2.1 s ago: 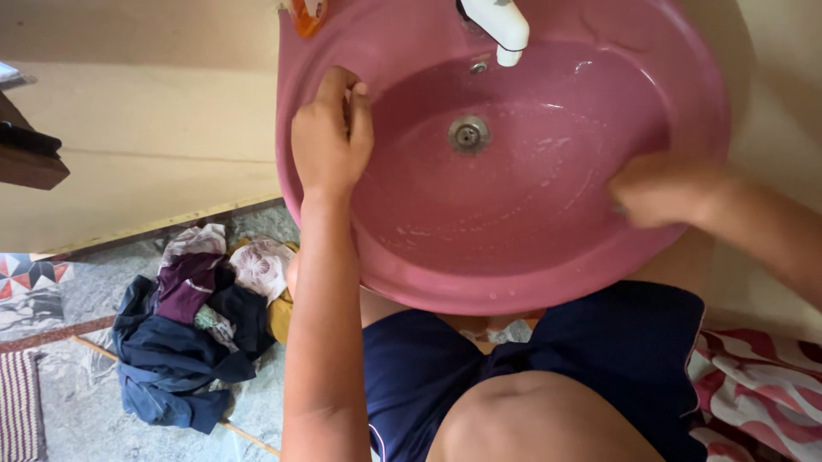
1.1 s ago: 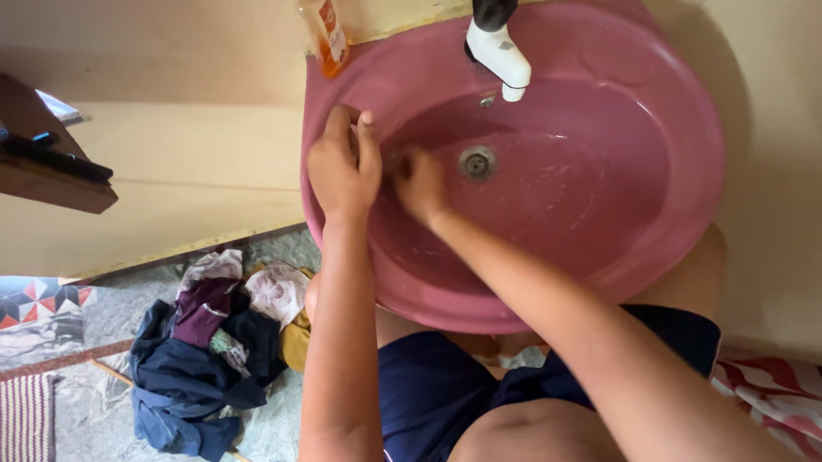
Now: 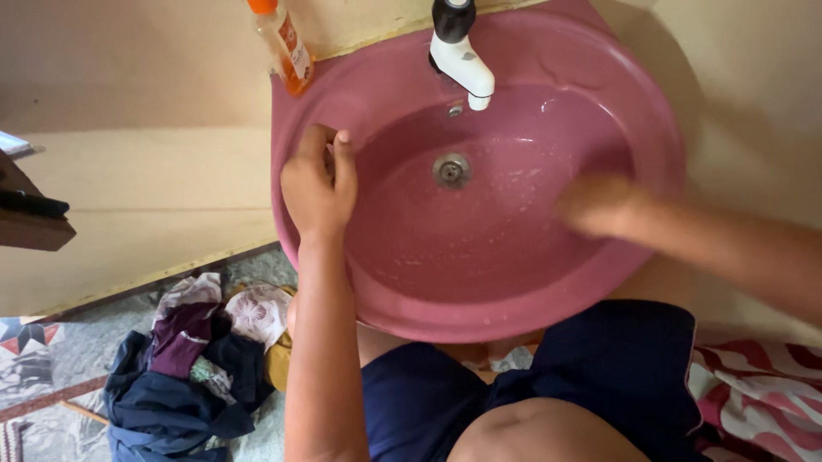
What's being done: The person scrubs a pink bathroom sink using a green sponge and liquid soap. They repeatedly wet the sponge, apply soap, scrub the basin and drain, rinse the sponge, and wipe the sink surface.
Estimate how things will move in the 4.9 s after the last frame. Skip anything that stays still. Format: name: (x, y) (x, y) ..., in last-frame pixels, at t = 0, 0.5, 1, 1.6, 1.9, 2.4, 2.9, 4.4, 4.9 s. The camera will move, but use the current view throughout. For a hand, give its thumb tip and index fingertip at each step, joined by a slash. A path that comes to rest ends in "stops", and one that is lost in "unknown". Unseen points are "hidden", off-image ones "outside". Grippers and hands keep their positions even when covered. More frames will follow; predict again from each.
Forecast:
green scrub sponge: hidden hidden hidden hidden (364, 217) (463, 228) (535, 217) (453, 217) (466, 144)
right hand: (569, 220)/(570, 216) (497, 124)/(491, 119) (598, 173)/(596, 170) (554, 198)/(555, 193) (380, 230)/(376, 225) (466, 223)/(469, 221) (535, 232)/(535, 233) (474, 215)/(470, 211) (489, 148)/(489, 135)

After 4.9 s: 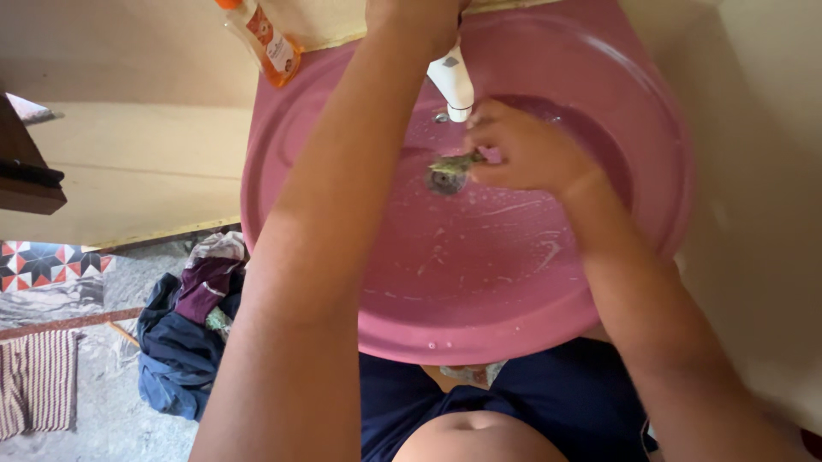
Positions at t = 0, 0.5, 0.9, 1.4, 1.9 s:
green scrub sponge: (455, 164) (573, 72) (582, 70) stops
left hand: (447, 31)/(445, 17) (452, 21)/(449, 6) (469, 33)/(456, 16) (450, 28)/(448, 27) (442, 22)/(442, 11)
right hand: (471, 175)/(478, 159) (566, 74)/(580, 57) (482, 121)/(473, 106) (428, 127)/(443, 141) (433, 125)/(434, 130)

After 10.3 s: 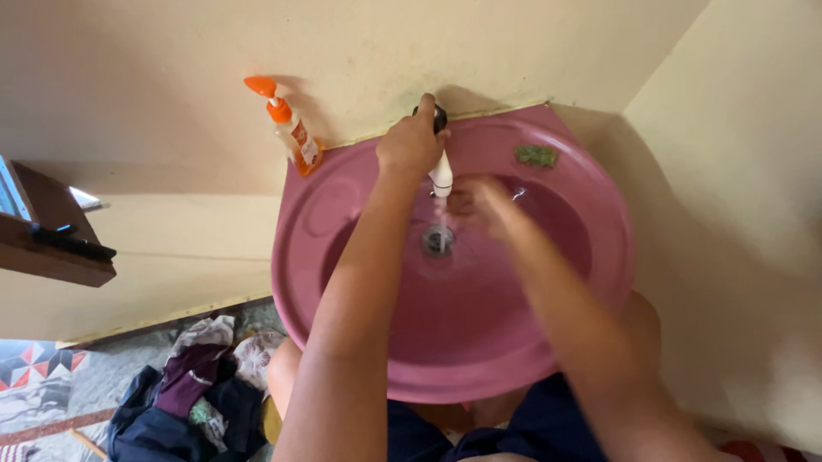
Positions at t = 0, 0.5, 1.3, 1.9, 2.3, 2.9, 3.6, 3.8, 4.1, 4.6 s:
left hand: (443, 137)/(425, 109) (446, 158)/(441, 99) (332, 211)/(331, 203) (364, 200)/(366, 202) (364, 204)/(366, 203) (456, 141)/(447, 96) (447, 160)/(456, 112) (446, 159)/(458, 113) (451, 156)/(458, 117) (442, 156)/(455, 113)
right hand: (459, 183)/(445, 190) (373, 269)/(357, 262) (401, 213)/(398, 216) (426, 189)/(417, 191) (412, 206)/(389, 196) (428, 198)/(426, 203) (462, 194)/(454, 195) (414, 193)/(410, 190) (395, 207)/(385, 195) (444, 202)/(442, 203)

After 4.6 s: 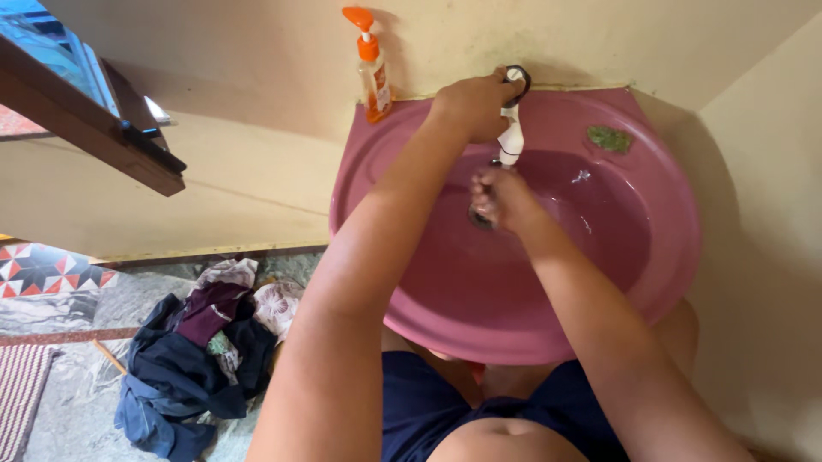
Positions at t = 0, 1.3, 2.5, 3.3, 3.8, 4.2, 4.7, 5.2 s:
black tap knob: (515, 83) (507, 91) (504, 101) stops
left hand: (499, 127)/(520, 89) (499, 119)/(517, 94) (502, 181)/(507, 183) (481, 163)/(499, 165) (449, 199)/(447, 219) (455, 207)/(438, 219) (445, 205)/(432, 216) (452, 164)/(446, 181)
right hand: (481, 180)/(479, 180) (538, 145)/(536, 156) (568, 135)/(559, 138) (522, 178)/(509, 185) (457, 240)/(442, 245) (470, 193)/(458, 201) (480, 234)/(471, 238) (446, 262)/(452, 272)

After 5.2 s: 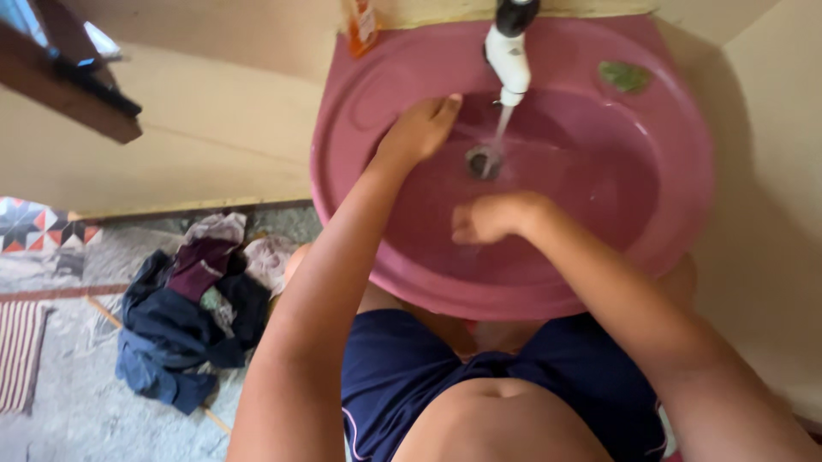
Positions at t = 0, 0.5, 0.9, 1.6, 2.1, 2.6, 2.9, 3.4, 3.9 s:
left hand: (455, 96)/(449, 118) (459, 81)/(464, 84) (472, 86)/(479, 81) (456, 94)/(455, 95) (510, 146)/(518, 148) (454, 122)/(458, 126) (459, 122)/(462, 123) (472, 108)/(474, 107) (469, 95)/(468, 88)
right hand: (449, 207)/(457, 217) (479, 124)/(479, 133) (573, 131)/(573, 139) (440, 166)/(444, 176) (557, 163)/(549, 171) (494, 123)/(480, 126) (530, 97)/(527, 108) (506, 121)/(493, 126) (459, 176)/(455, 179)

